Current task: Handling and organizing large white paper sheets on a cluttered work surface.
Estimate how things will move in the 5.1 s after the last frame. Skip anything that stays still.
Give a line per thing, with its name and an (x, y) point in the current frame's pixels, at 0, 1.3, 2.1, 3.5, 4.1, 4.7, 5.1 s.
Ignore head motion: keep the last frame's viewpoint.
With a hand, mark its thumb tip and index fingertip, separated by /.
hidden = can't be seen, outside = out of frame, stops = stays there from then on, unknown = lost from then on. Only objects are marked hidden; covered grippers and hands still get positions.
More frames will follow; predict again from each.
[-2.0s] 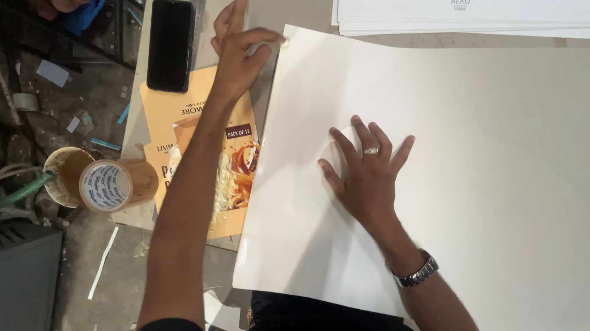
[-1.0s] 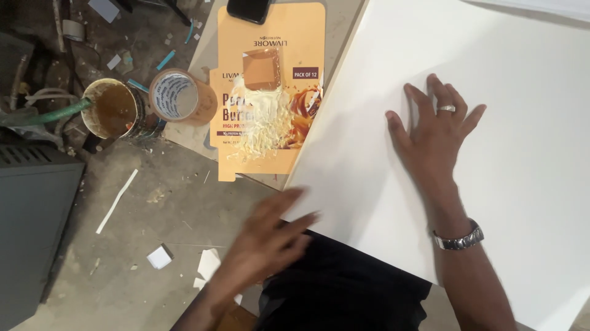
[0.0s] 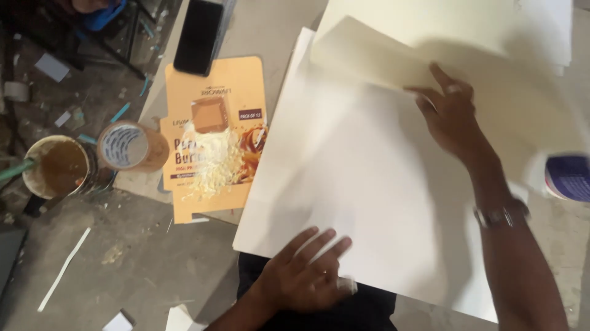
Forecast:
large white paper sheet: (442, 64) (473, 0) (452, 37) stops
left hand: (343, 265)/(350, 268) (337, 230)/(337, 198) (333, 227)/(335, 191) (232, 178)/(233, 161) (227, 209)/(226, 195) (253, 118)/(270, 98) (302, 45)/(309, 33)
right hand: (417, 101)/(408, 91) (382, 49)/(393, 43) (353, 119)/(355, 114) (343, 142)/(348, 125) (344, 141)/(350, 126) (340, 145)/(347, 127) (337, 149)/(346, 128)

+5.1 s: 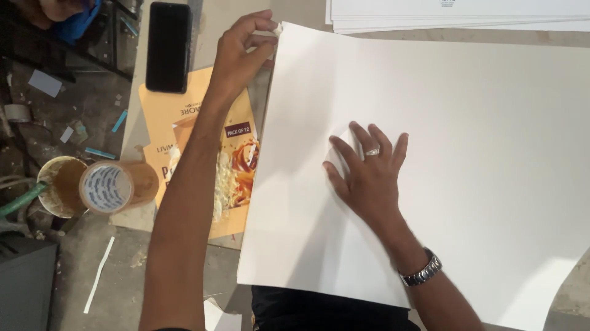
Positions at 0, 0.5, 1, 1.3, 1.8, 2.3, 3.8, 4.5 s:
left hand: (271, 46)/(277, 28) (276, 35)/(283, 23) (268, 33)/(282, 22) (269, 42)/(281, 38) (272, 36)/(284, 27) (263, 101)/(275, 93) (239, 281)/(239, 280) (219, 264)/(231, 241)
right hand: (327, 166)/(335, 142) (328, 166)/(336, 142) (328, 169)/(337, 144) (329, 169)/(337, 145) (329, 170)/(338, 144) (329, 170)/(338, 144) (329, 178)/(335, 160) (330, 173)/(340, 150)

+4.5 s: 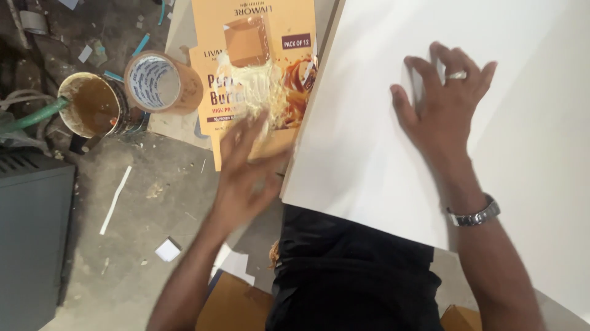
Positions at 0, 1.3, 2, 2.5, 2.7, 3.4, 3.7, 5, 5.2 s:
large white paper sheet: (456, 110) (456, 110) (456, 110) (456, 110) (456, 110) (475, 119) (483, 112) outside outside
left hand: (271, 178)/(289, 151) outside (296, 122)/(314, 112) (276, 218)/(298, 217) (272, 208)/(298, 201) (358, 232)/(377, 180) (402, 224)/(435, 201) (402, 181)/(395, 141) (404, 180)/(398, 141)
right hand: (396, 92)/(411, 67) (392, 98)/(407, 71) (390, 98)/(405, 70) (397, 99)/(413, 76) (397, 100)/(411, 76) (392, 228)/(391, 165) (433, 204)/(434, 162) outside outside

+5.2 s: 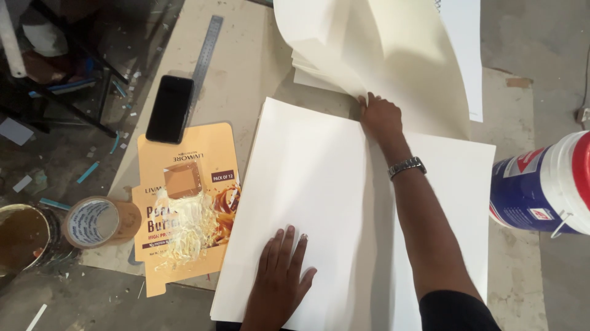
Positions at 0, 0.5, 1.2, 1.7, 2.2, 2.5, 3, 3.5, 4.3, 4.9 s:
large white paper sheet: (383, 55) (385, 52) (379, 52) (405, 97) stops
large white paper sheet: (355, 230) (355, 230) (355, 230) (360, 217) (371, 207) stops
left hand: (314, 271)/(302, 237) (312, 271)/(301, 236) (314, 269)/(302, 235) (313, 265)/(302, 229) (211, 211)/(199, 188) (216, 206)/(205, 185) (202, 221)/(202, 206) (208, 251)/(202, 244) (230, 142)/(245, 134) (267, 94)/(274, 98)
right hand: (361, 98)/(370, 102) (361, 100)/(370, 105) (354, 100)/(372, 100) (320, 183)/(319, 177) (306, 190)/(316, 168) (307, 189)/(317, 168) (307, 190)/(317, 171) (307, 188)/(316, 169) (301, 193)/(317, 167) (303, 196)/(318, 169)

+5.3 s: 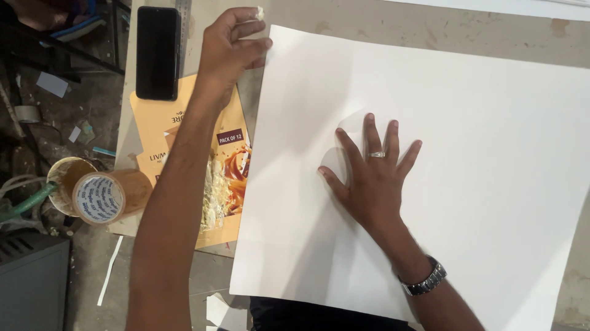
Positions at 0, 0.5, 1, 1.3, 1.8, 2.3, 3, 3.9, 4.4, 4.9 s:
left hand: (267, 41)/(259, 13) (267, 53)/(261, 17) (259, 43)/(264, 22) (261, 43)/(274, 31) (267, 32)/(278, 31) (263, 32)/(275, 32) (264, 30)/(278, 30) (267, 35)/(279, 34) (258, 94)/(270, 94) (246, 188)/(255, 186)

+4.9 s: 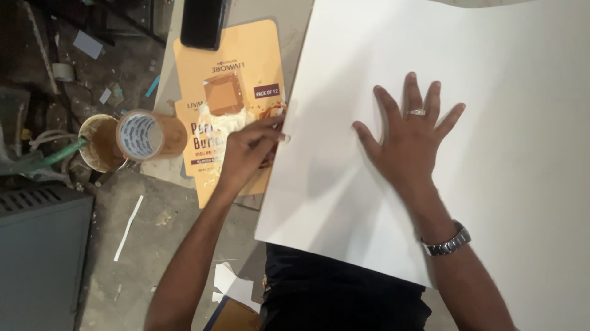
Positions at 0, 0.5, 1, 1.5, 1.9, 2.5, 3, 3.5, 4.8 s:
left hand: (273, 138)/(282, 137) (252, 216)/(260, 215) (244, 220)/(259, 207) (241, 177)/(250, 152) (287, 6)/outside outside (279, 53)/(297, 43) (274, 156)/(277, 150) (262, 121)/(280, 97)

